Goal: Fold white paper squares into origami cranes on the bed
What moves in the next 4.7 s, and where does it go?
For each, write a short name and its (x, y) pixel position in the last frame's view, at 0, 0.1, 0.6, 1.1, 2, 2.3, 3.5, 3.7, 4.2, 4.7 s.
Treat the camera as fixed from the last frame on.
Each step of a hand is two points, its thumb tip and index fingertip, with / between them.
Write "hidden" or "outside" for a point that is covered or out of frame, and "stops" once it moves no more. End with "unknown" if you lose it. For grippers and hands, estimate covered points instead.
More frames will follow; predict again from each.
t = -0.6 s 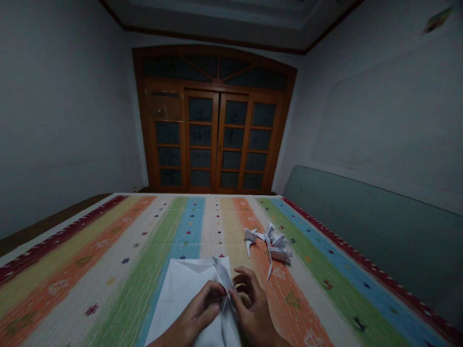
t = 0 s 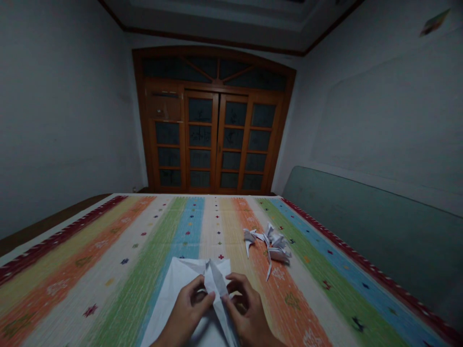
left hand: (220, 293)/(218, 290) (220, 291)/(219, 288) (220, 296)/(214, 297) (216, 289)/(208, 280) (218, 298)/(214, 298) (215, 295)/(210, 293) (210, 293)/(207, 296) (213, 298)/(213, 304) (212, 296)/(213, 298) (212, 300)/(211, 291)
right hand: (222, 297)/(224, 281) (222, 294)/(226, 277) (223, 307)/(223, 306) (220, 296)/(224, 276) (220, 312)/(223, 300) (219, 305)/(224, 299) (221, 300)/(226, 292) (216, 311)/(228, 292) (224, 305)/(229, 290) (224, 308)/(224, 283)

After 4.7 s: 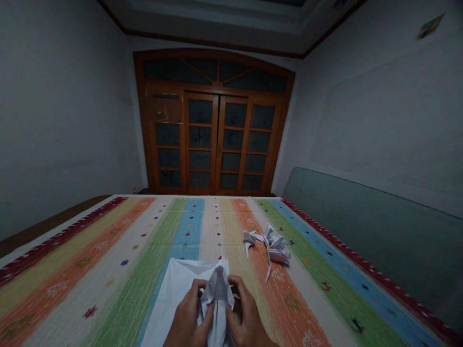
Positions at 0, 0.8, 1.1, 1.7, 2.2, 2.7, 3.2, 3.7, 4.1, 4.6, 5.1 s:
white origami paper (crane / creased sheet): (218, 304) (215, 303) (216, 307) (221, 310) (224, 315) (224, 315) (229, 308) (224, 309) (220, 307) (217, 275) (209, 263)
left hand: (212, 301)/(210, 292) (205, 304)/(211, 305) unknown
right hand: (223, 309)/(223, 284) (229, 324)/(222, 305) (224, 323)/(221, 298) (231, 324)/(221, 308) (239, 317)/(229, 312) (235, 313)/(228, 321) (247, 311)/(239, 302) (240, 318)/(233, 319) (237, 314)/(229, 308) (233, 262)/(228, 255) (218, 271)/(224, 249)

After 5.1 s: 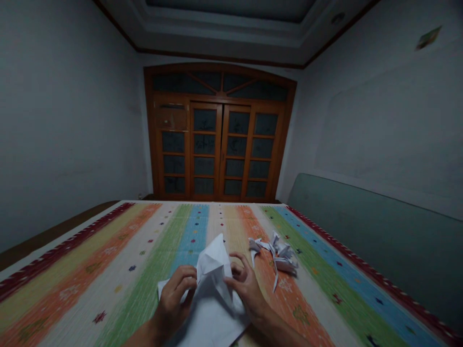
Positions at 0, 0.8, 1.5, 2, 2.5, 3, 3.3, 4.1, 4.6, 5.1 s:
white origami paper (crane / creased sheet): (216, 270) (220, 271) (221, 282) (223, 291) (221, 291) (221, 291) (219, 292) (218, 296) (216, 297) (218, 301)
left hand: (193, 282)/(198, 293) (200, 290)/(205, 270) (203, 292)/(202, 296) (196, 305)/(205, 308) (197, 312)/(210, 307) (208, 298)/(212, 290) (209, 301)/(213, 282) (212, 315)/(214, 279) (211, 322)/(220, 283) (212, 294)/(216, 286)
right hand: (225, 279)/(230, 257) (238, 293)/(231, 280) (233, 303)/(227, 281) (228, 311)/(213, 296) (227, 314)/(213, 297) (227, 314)/(215, 306) (227, 315)/(214, 304) (229, 319)/(216, 293) (226, 330)/(210, 292) (223, 326)/(208, 299)

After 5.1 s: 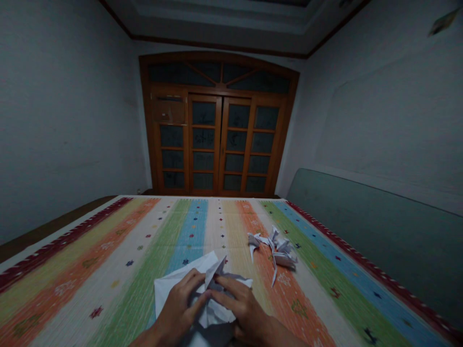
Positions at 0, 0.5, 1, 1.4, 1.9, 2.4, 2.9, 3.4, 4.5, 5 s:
white origami paper (crane / creased sheet): (216, 296) (212, 294) (208, 287) (203, 291) (197, 301) (195, 303) (199, 304) (202, 302) (207, 296) (205, 294)
left hand: (210, 290)/(214, 281) (194, 267)/(197, 277) (190, 255)/(189, 270) (184, 258)/(185, 267) (183, 267)/(184, 274) (183, 271)/(190, 271) (189, 275)/(200, 264) (208, 315)/(219, 287) outside/(224, 293) unknown
right hand: (221, 320)/(206, 294) (220, 319)/(206, 296) (220, 315)/(208, 299) (221, 315)/(211, 308) (216, 332)/(206, 334) (215, 322)/(207, 316) (216, 313)/(212, 292) (226, 295)/(214, 296) (232, 281)/(226, 263) (261, 252)/(253, 236)

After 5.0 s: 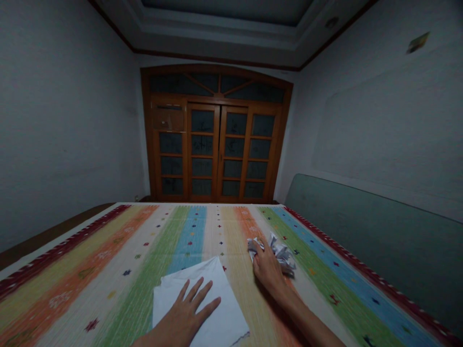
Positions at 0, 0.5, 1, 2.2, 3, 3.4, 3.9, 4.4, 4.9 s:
white origami crane: (252, 247) (252, 247) (245, 255) (215, 292) (211, 293) (212, 292) (206, 285) (205, 292) (207, 295)
right hand: (260, 259)/(251, 242) (258, 256)/(248, 248) (253, 254)/(243, 250) (225, 296)/(216, 294) (220, 317)/(215, 271) (220, 306)/(217, 273) (217, 316)/(210, 295) (217, 308)/(205, 293) (222, 297)/(217, 287)

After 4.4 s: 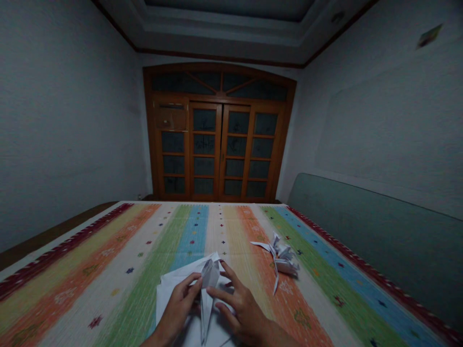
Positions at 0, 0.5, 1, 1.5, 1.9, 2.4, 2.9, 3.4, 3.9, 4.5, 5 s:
white origami crane: (208, 291) (209, 294) (213, 298) (213, 299) (210, 296) (212, 294) (211, 297) (213, 300) (213, 298) stops
left hand: (205, 281)/(206, 281) (211, 293)/(202, 287) (221, 309)/(218, 294) (213, 295)/(212, 298) (209, 290)/(212, 292) (215, 297)/(209, 280) (212, 297)/(205, 283) (214, 300)/(206, 300) (208, 298)/(208, 280) (211, 296)/(208, 299) (210, 291)/(203, 298)
right hand: (220, 307)/(208, 293) (224, 296)/(220, 286) (220, 302)/(221, 291) (211, 302)/(219, 277) (213, 306)/(217, 276) (213, 295)/(219, 276) (210, 299)/(211, 293) (213, 302)/(224, 298) (215, 298)/(223, 275) (213, 299)/(217, 294) (215, 293)/(218, 289)

